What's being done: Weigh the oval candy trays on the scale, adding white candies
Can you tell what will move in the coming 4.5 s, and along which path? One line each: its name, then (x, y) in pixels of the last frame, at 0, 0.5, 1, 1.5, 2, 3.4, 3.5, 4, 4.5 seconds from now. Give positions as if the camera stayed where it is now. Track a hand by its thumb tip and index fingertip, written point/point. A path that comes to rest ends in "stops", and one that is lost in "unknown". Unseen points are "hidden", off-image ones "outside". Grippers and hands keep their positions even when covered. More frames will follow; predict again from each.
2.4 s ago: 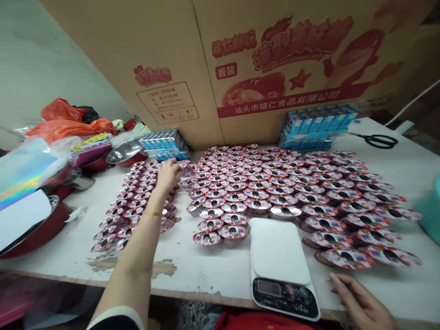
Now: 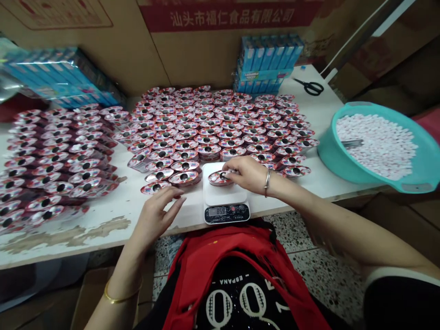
oval candy tray: (222, 178) (222, 178) (222, 178) (224, 176) (226, 177) (123, 134) stops
oval candy tray: (117, 116) (117, 116) (117, 116) (117, 116) (117, 116) (110, 113) (107, 103) (225, 176) (224, 177)
handful of white candies: (226, 172) (236, 168) (265, 199) (261, 201) (243, 203) (247, 198) (247, 197) (260, 205) (265, 205)
left hand: (183, 200)/(185, 195) (181, 199)/(183, 195) (204, 195)/(208, 179) (217, 187)/(217, 177) (238, 193)/(238, 171) (114, 118)/(114, 117) (118, 114)/(115, 114) (228, 180)/(231, 165) (189, 203)/(189, 196)
right hand: (228, 173)/(223, 175) (232, 163)/(229, 166) (264, 194)/(261, 191) (260, 195)/(257, 194) (244, 189)/(237, 193) unknown

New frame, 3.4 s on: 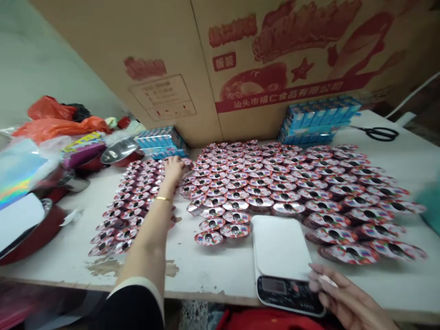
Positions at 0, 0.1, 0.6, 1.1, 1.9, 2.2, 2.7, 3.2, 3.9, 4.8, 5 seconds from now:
oval candy tray: (184, 163) (185, 158) (285, 235) (282, 235) (282, 235) (282, 235) (288, 235) (288, 236) (182, 215) (195, 214) (195, 214)
oval candy tray: (185, 160) (185, 160) (185, 160) (185, 160) (185, 160) (185, 160) (185, 160) (185, 160) (185, 160) (184, 156) (210, 166)
handful of white candies: (326, 279) (327, 278) (353, 300) (362, 303) (288, 238) (307, 241) (305, 275) (313, 277) (326, 299) (319, 280) (325, 280)
left hand: (186, 167)/(185, 166) (191, 166)/(189, 165) (292, 243)/(295, 225) (247, 264)/(245, 254) (252, 265)/(252, 255) (263, 259)/(264, 246) (288, 247)/(286, 244) (301, 267)/(308, 262) (194, 222)/(191, 207) (185, 160)/(183, 157) (213, 174)/(210, 162)

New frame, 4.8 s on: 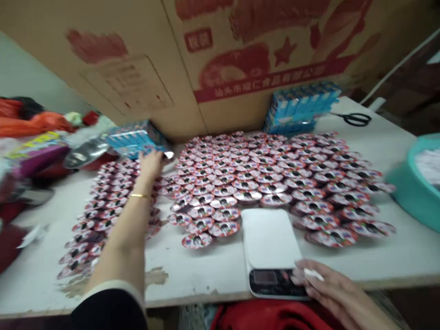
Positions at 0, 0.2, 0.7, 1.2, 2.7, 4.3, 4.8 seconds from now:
oval candy tray: (164, 156) (193, 165) (281, 237) (279, 237) (279, 237) (161, 163) (170, 173)
handful of white candies: (311, 274) (316, 274) (357, 302) (351, 287) (319, 243) hidden hidden
left hand: (166, 159)/(164, 156) (197, 174)/(192, 161) (283, 250)/(280, 227) (225, 268)/(224, 262) (225, 267)/(224, 261) (164, 167)/(162, 160) (159, 179)/(164, 171)
right hand: (307, 271)/(300, 263) (314, 269)/(308, 263) (354, 305)/(340, 292) (337, 289)/(325, 275) (316, 238)/(309, 231) unknown

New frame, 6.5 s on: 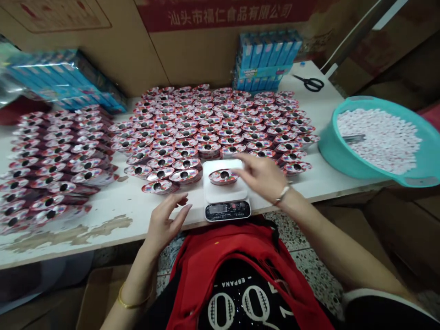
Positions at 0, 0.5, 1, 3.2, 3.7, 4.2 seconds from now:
left hand: (188, 206)/(189, 196) (189, 208)/(190, 201) (190, 206)/(190, 199) (190, 213)/(190, 206) unknown

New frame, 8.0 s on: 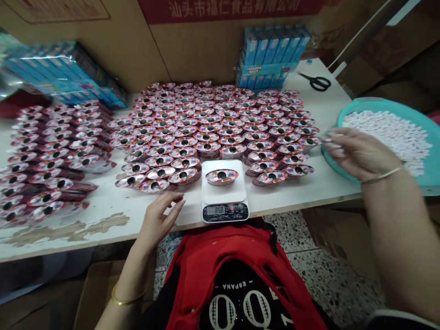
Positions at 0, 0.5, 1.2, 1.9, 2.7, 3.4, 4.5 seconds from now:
oval candy tray: (221, 176) (221, 176) (221, 176) (221, 176) (224, 174) (224, 174) (113, 163)
handful of white candies: (330, 142) (227, 167) (253, 181) (248, 189) (243, 197) (250, 207) (236, 220)
left hand: (183, 203)/(184, 198) (181, 210)/(183, 205) (187, 209)/(186, 199) (192, 207)/(192, 205) (218, 181)/(223, 174) (227, 186)/(233, 168) (113, 167)/(114, 157)
right hand: (325, 137)/(332, 139) (220, 170)/(220, 170) (246, 174)/(244, 171) (233, 192)/(226, 179) (244, 179)/(235, 182) (249, 192)/(242, 195) (231, 211)/(231, 204)

